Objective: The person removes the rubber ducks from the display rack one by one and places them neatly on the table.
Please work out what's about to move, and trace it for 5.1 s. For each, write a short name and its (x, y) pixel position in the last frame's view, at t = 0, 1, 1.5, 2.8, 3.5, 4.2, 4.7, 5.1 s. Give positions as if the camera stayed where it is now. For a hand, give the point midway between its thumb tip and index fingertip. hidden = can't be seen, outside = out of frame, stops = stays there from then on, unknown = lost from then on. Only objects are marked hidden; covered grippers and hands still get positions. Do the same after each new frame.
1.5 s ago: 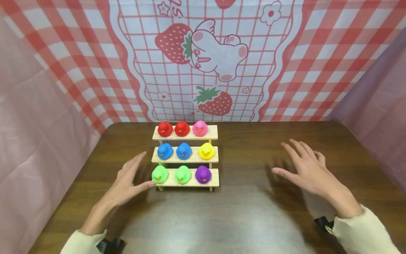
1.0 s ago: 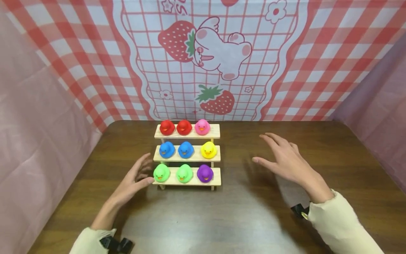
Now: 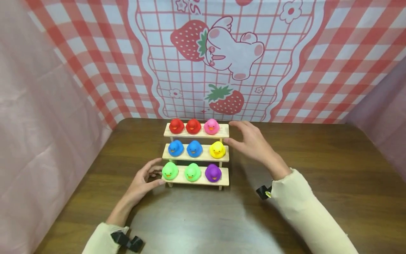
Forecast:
pink rubber duck: (212, 127) (211, 127) (213, 126) (247, 130) (257, 140) (259, 148) stops
right hand: (233, 131) (216, 126) (217, 126) (251, 129) (262, 139) (264, 147) stops

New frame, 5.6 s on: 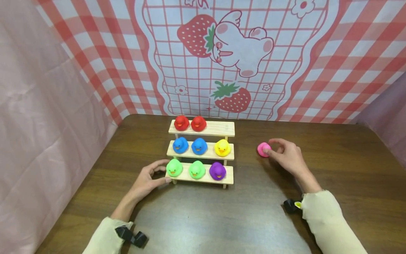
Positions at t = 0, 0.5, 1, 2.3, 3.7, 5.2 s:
right hand: (272, 146) (265, 137) (248, 129) (221, 122) (204, 122) (202, 122)

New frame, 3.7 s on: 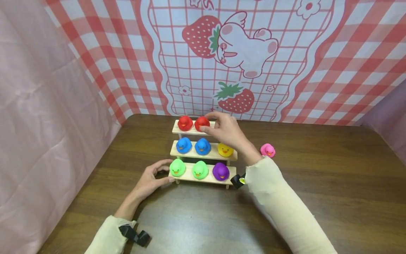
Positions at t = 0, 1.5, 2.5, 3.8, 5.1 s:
red rubber duck: (202, 124) (202, 124) (206, 124) (220, 125) (243, 126)
right hand: (208, 123) (206, 122) (210, 122) (225, 122) (249, 125)

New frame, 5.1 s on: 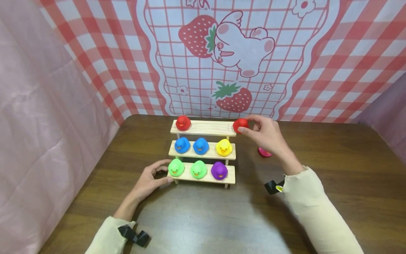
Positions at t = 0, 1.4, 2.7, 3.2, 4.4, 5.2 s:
red rubber duck: (240, 126) (273, 137) (282, 150) stops
right hand: (246, 124) (280, 135) (289, 149) (290, 150) (291, 139) (266, 127)

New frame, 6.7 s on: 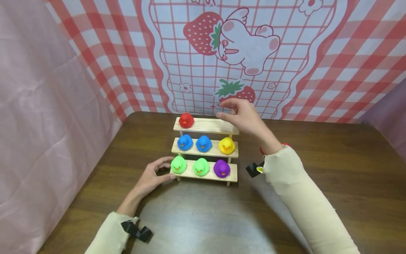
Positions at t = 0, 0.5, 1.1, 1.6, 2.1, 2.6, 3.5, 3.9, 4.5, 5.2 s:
red rubber duck: (187, 121) (187, 121) (187, 121) (187, 121) (186, 120) (186, 120) (189, 119) (195, 116) (210, 114) (227, 114)
right hand: (224, 111) (213, 110) (199, 114) (191, 115) (188, 117) (189, 119) (192, 118) (199, 116) (214, 113) (232, 113)

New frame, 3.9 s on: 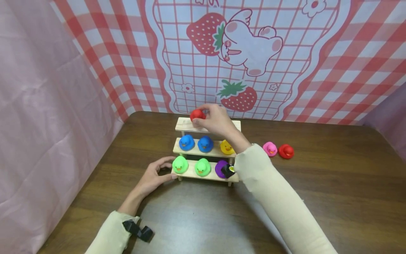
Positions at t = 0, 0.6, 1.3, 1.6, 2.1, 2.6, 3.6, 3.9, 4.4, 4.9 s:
red rubber duck: (197, 116) (212, 114) (229, 114) (237, 115) (247, 117) (259, 120) (286, 133) (296, 139) (305, 143) (308, 148)
right hand: (201, 116) (216, 113) (234, 114) (242, 114) (252, 115) (264, 119) (292, 132) (302, 138) (312, 142) (314, 147)

